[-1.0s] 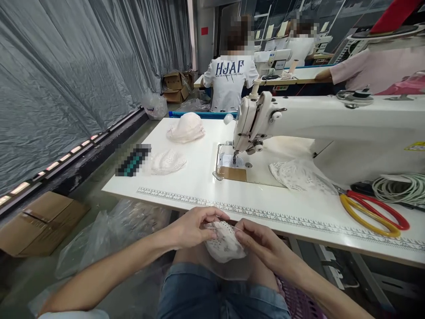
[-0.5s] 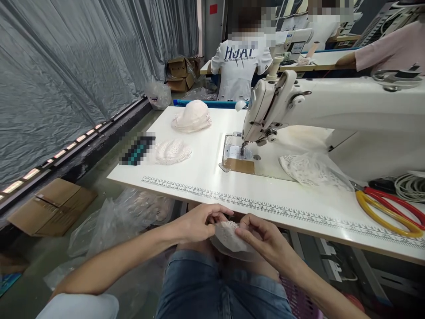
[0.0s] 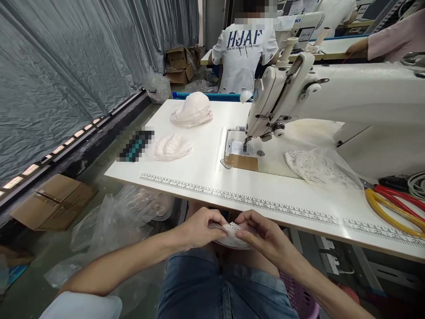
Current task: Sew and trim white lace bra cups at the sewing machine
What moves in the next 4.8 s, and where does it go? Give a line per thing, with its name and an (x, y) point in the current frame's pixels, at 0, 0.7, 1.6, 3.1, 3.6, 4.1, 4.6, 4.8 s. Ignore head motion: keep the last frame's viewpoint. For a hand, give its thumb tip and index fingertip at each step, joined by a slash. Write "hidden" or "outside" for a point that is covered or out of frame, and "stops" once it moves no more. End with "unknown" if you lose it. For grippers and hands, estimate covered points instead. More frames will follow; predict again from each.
white lace bra cup: (230, 236) (231, 234) (231, 245) (234, 241) (234, 240) stops
left hand: (227, 236)/(231, 236) (234, 226)/(228, 231) (238, 243)/(232, 241) (231, 249)/(227, 242) (228, 256)/(230, 236) (230, 237)/(228, 238) (229, 248)/(232, 243) (235, 246)/(232, 242)
right hand: (237, 230)/(238, 226) (246, 243)/(247, 246) (239, 239)/(246, 253) (245, 244)/(251, 253) (244, 242)/(252, 252) (241, 241)/(245, 250) (234, 245)/(240, 253) (234, 243)/(239, 252)

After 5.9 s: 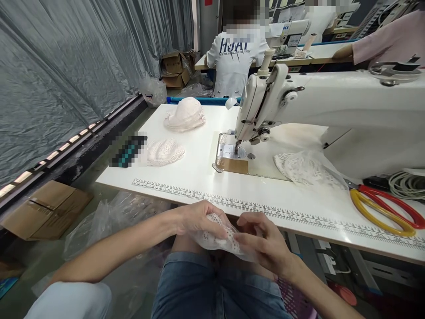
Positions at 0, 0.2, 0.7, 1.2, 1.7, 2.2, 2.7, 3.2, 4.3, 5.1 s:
white lace bra cup: (220, 236) (215, 237) (214, 191) (224, 175) (226, 171) (228, 166) (227, 158) (228, 145) (225, 144) (224, 198)
left hand: (232, 240)/(232, 235) (233, 236)/(234, 231) (232, 167)/(227, 167) (231, 152)/(235, 156) (231, 153)/(236, 157) (234, 156)/(236, 154) (232, 145)/(229, 152) (230, 156)/(234, 163) (235, 168)/(233, 166) (232, 179)/(227, 178)
right hand: (241, 237)/(230, 237) (242, 236)/(231, 239) (244, 188)/(235, 192) (248, 165)/(240, 173) (247, 166)/(239, 171) (247, 161)/(239, 165) (242, 159)/(238, 155) (243, 161)/(239, 162) (247, 157)/(240, 159) (241, 178)/(240, 182)

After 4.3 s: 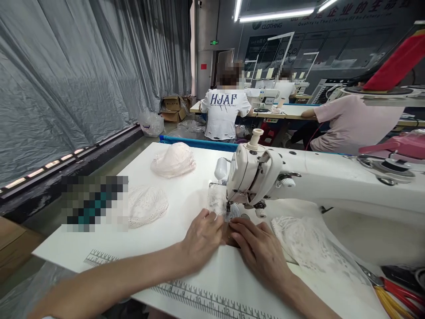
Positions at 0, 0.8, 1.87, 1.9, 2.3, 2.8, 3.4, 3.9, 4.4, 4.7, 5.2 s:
white lace bra cup: (214, 204) (209, 309) outside outside outside outside outside outside outside outside outside
left hand: (225, 237)/(222, 233) (220, 275)/(214, 271) outside outside outside outside outside outside outside outside outside
right hand: (239, 231)/(231, 228) (233, 267)/(231, 270) outside outside outside outside outside outside outside outside outside

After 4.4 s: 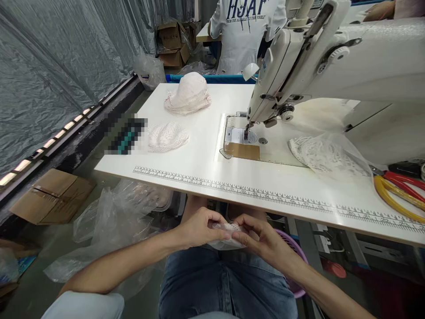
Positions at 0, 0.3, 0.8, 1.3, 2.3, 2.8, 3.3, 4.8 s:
white lace bra cup: (226, 236) (228, 235) (231, 238) (232, 237) (235, 236) (233, 232) (225, 165) (237, 141)
left hand: (234, 237)/(232, 235) (235, 230)/(229, 234) (235, 232)/(226, 232) (234, 226)/(223, 228) (240, 239)/(234, 234) (235, 223)/(232, 230) (245, 146)/(237, 148) (236, 147)/(242, 138)
right hand: (232, 230)/(233, 233) (232, 230)/(237, 235) (244, 249)/(243, 251) (251, 249)/(249, 249) (237, 233)/(245, 241) (234, 226)/(246, 235) (264, 151)/(259, 156) (255, 148)/(248, 146)

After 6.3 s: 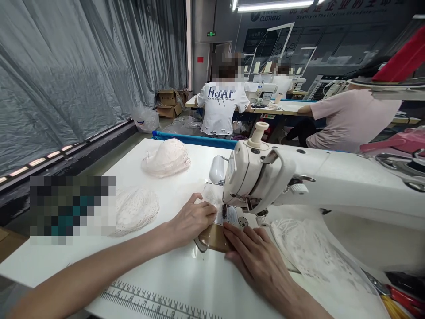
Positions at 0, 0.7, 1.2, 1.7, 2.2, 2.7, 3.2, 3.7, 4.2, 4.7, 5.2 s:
white lace bra cup: (211, 198) (176, 252) (166, 295) outside outside (180, 265) (195, 231) (194, 228) (195, 226) (194, 223) (198, 210)
left hand: (211, 216)/(216, 222) (178, 274)/(171, 256) outside outside outside (208, 237)/(200, 233) (216, 208)/(213, 203) (221, 231)/(220, 230) (219, 231)/(223, 227) (214, 228)/(224, 227) (222, 220)/(223, 218)
right hand: (228, 247)/(223, 232) (175, 301)/(178, 251) outside outside outside (239, 251)/(232, 252) (235, 248)/(216, 241) (241, 247)/(223, 236) (242, 249)/(227, 246) (242, 250)/(225, 246) (241, 241)/(226, 234)

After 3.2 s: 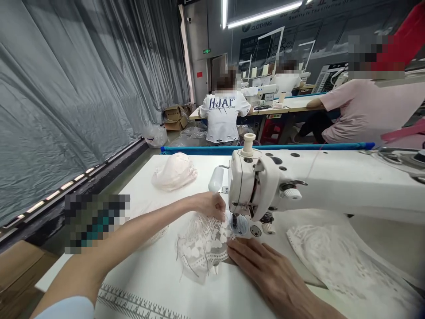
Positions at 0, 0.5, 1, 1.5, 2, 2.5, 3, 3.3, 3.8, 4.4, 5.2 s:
white lace bra cup: (205, 243) (203, 240) (204, 237) (203, 235) (206, 221) (207, 214) (206, 213) (207, 212) (206, 207) (222, 292) outside
stack of white lace and mesh pieces: (335, 257) (335, 257) (335, 257) (335, 257) (335, 257) (335, 257) (335, 257) (335, 257) (335, 257) (322, 254) (354, 310)
left hand: (224, 218)/(221, 213) (231, 242)/(230, 242) (230, 242)/(233, 238) (224, 239)/(234, 238) (232, 231)/(233, 228) (228, 223)/(234, 226) (231, 235)/(237, 238) (230, 233)/(234, 239) (226, 223)/(234, 225) outside (180, 246)/(187, 241)
right hand: (245, 260)/(226, 253) (252, 259)/(232, 248) (253, 261)/(238, 258) (253, 263)/(236, 258) (253, 253)/(236, 245) (252, 252)/(236, 244) (250, 253)/(237, 250) (244, 255)/(235, 244) (243, 254)/(234, 241) (323, 269)/(330, 274) (260, 285)/(251, 273)

